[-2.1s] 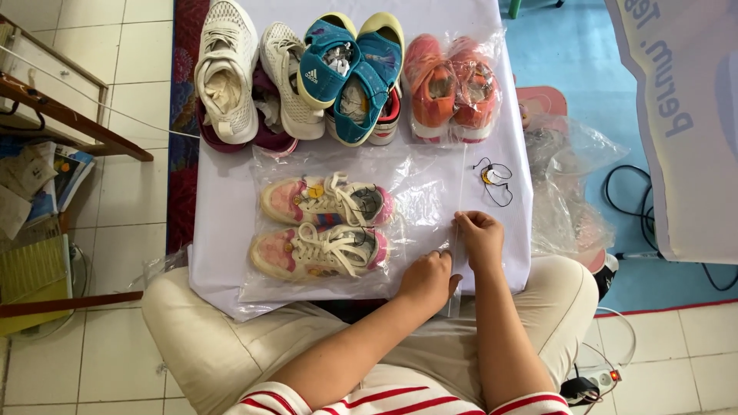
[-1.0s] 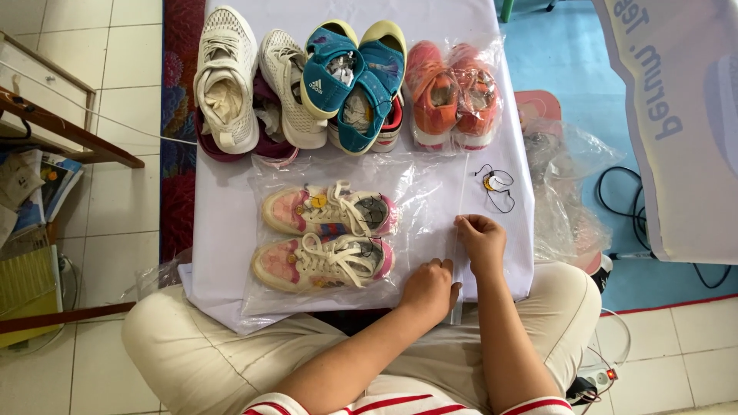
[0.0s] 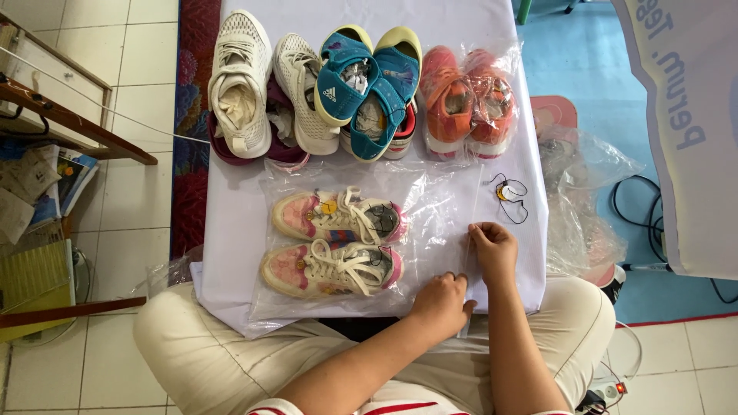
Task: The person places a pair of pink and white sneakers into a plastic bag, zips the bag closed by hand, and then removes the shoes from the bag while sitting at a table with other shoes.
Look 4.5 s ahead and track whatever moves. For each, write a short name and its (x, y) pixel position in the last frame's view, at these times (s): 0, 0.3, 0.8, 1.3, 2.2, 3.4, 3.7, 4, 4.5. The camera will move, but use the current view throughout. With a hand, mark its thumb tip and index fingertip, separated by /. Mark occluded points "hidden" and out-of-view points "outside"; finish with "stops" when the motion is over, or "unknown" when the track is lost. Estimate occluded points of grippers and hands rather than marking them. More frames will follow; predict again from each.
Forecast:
left hand: (469, 303)/(459, 291) (432, 259)/(431, 243) (291, 246)/(280, 235) (296, 245)/(285, 239) (295, 244)/(288, 241) (353, 192)/(346, 178) (352, 192)/(346, 178) (352, 192)/(346, 177) (348, 184)/(344, 176)
right hand: (471, 228)/(470, 231) (471, 229)/(469, 233) (472, 221)/(472, 223) (474, 225)/(472, 229) (474, 224)/(469, 226) (399, 185)/(393, 174) (407, 194)/(398, 176) (411, 209)/(408, 182) (484, 188)/(468, 170)

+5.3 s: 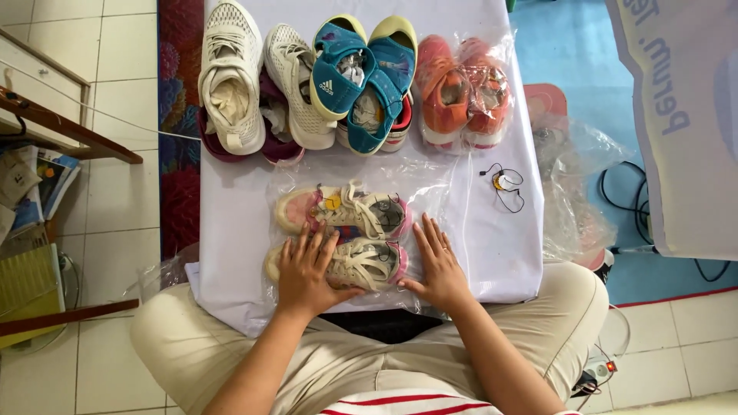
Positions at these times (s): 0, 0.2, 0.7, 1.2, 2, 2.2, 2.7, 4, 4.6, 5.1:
clear plastic zip bag: (364, 235) (362, 237) (368, 241) (365, 237) (371, 235) (371, 237) (370, 239) (334, 237) stops
pink and white sneaker with yellow tag: (341, 213) (341, 213) (341, 216) (341, 210) (341, 208) (342, 209) (342, 218) (306, 214) stops
pink and white sneaker: (336, 263) (334, 264) (338, 263) (338, 263) (338, 263) (338, 263) (339, 267) (292, 265) stops
left hand: (360, 294)/(336, 232) (362, 298)/(337, 234) (357, 200)/(341, 174) (343, 190)/(325, 177) (338, 190)/(324, 181) (337, 191)/(325, 182) (407, 243)/(389, 206) (452, 244)/(433, 237) (440, 241)/(441, 243) (437, 243)/(442, 245)
right hand: (393, 288)/(414, 225) (407, 290)/(414, 223) (382, 216)/(382, 178) (422, 181)/(411, 172) (469, 194)/(486, 177) (462, 222)/(480, 212) (467, 224)/(464, 230) (438, 204)/(438, 207) (440, 202)/(439, 205) (436, 212)/(436, 215)

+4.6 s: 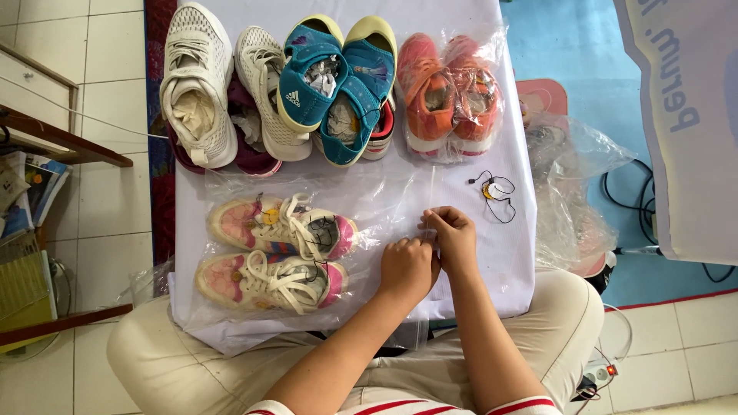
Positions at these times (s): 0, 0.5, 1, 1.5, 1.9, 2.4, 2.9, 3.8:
left hand: (426, 254)/(428, 256) (423, 257)/(428, 258) (424, 259)/(429, 260) (425, 261)/(429, 260) (425, 261)/(430, 261) (425, 260)/(428, 262) (426, 263)/(429, 262) (432, 181)/(434, 181)

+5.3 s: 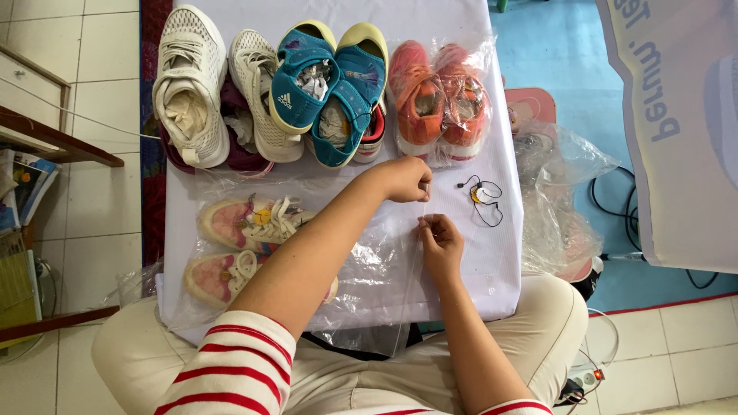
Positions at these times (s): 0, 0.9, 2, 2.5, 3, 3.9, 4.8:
left hand: (426, 201)/(425, 200) (425, 207)/(424, 205) (429, 188)/(427, 191) (427, 196)/(425, 195) (426, 182)/(422, 184) (418, 163)/(419, 167) (411, 153)/(413, 153)
right hand: (423, 222)/(420, 222) (421, 210)/(421, 212) (421, 215)/(419, 219) (422, 214)/(419, 221) (422, 216)/(420, 223) (419, 221)/(421, 234) (418, 226)/(420, 239)

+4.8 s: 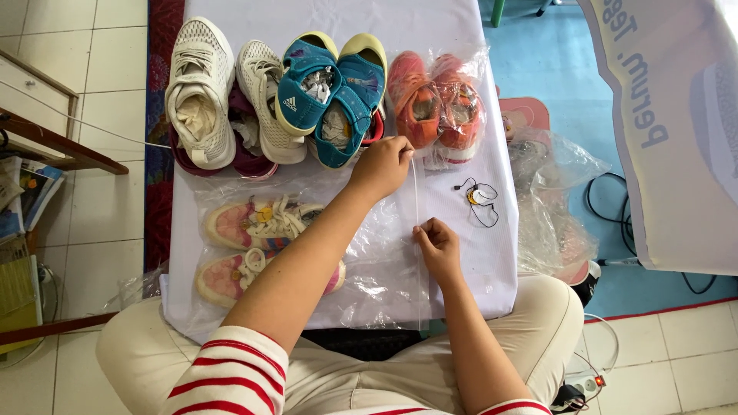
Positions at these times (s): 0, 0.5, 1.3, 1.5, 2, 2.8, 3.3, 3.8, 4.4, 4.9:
left hand: (408, 155)/(410, 155) (411, 170)/(408, 167) (414, 200)/(417, 192) (414, 198)/(419, 187) (406, 181)/(407, 171) (415, 213)/(409, 212) (415, 212)/(411, 210) (409, 221)/(408, 222) (408, 219)/(406, 221) (410, 225)/(406, 228)
right hand: (415, 226)/(418, 239) (415, 226)/(416, 239) (416, 220)/(415, 226) (416, 220)/(416, 227) (415, 234)/(413, 239) (411, 240)/(414, 246) (411, 241)/(414, 248) (416, 224)/(416, 224) (418, 222)/(414, 225) (417, 228)/(415, 229)

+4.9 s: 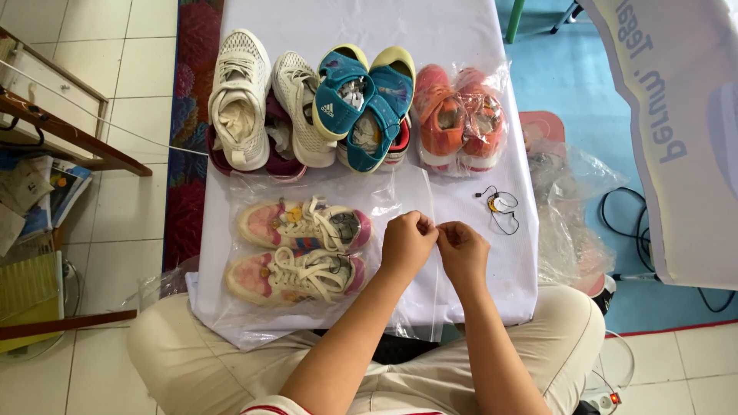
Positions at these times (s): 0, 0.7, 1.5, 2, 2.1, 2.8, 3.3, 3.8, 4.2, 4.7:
left hand: (434, 229)/(430, 232) (430, 225)/(430, 227) (431, 229)/(430, 232) (432, 227)/(432, 230) (436, 225)/(434, 228) (450, 203)/(453, 207) (440, 203)/(441, 210) (437, 205)/(439, 212) (439, 215)/(442, 222) (437, 211)/(438, 218)

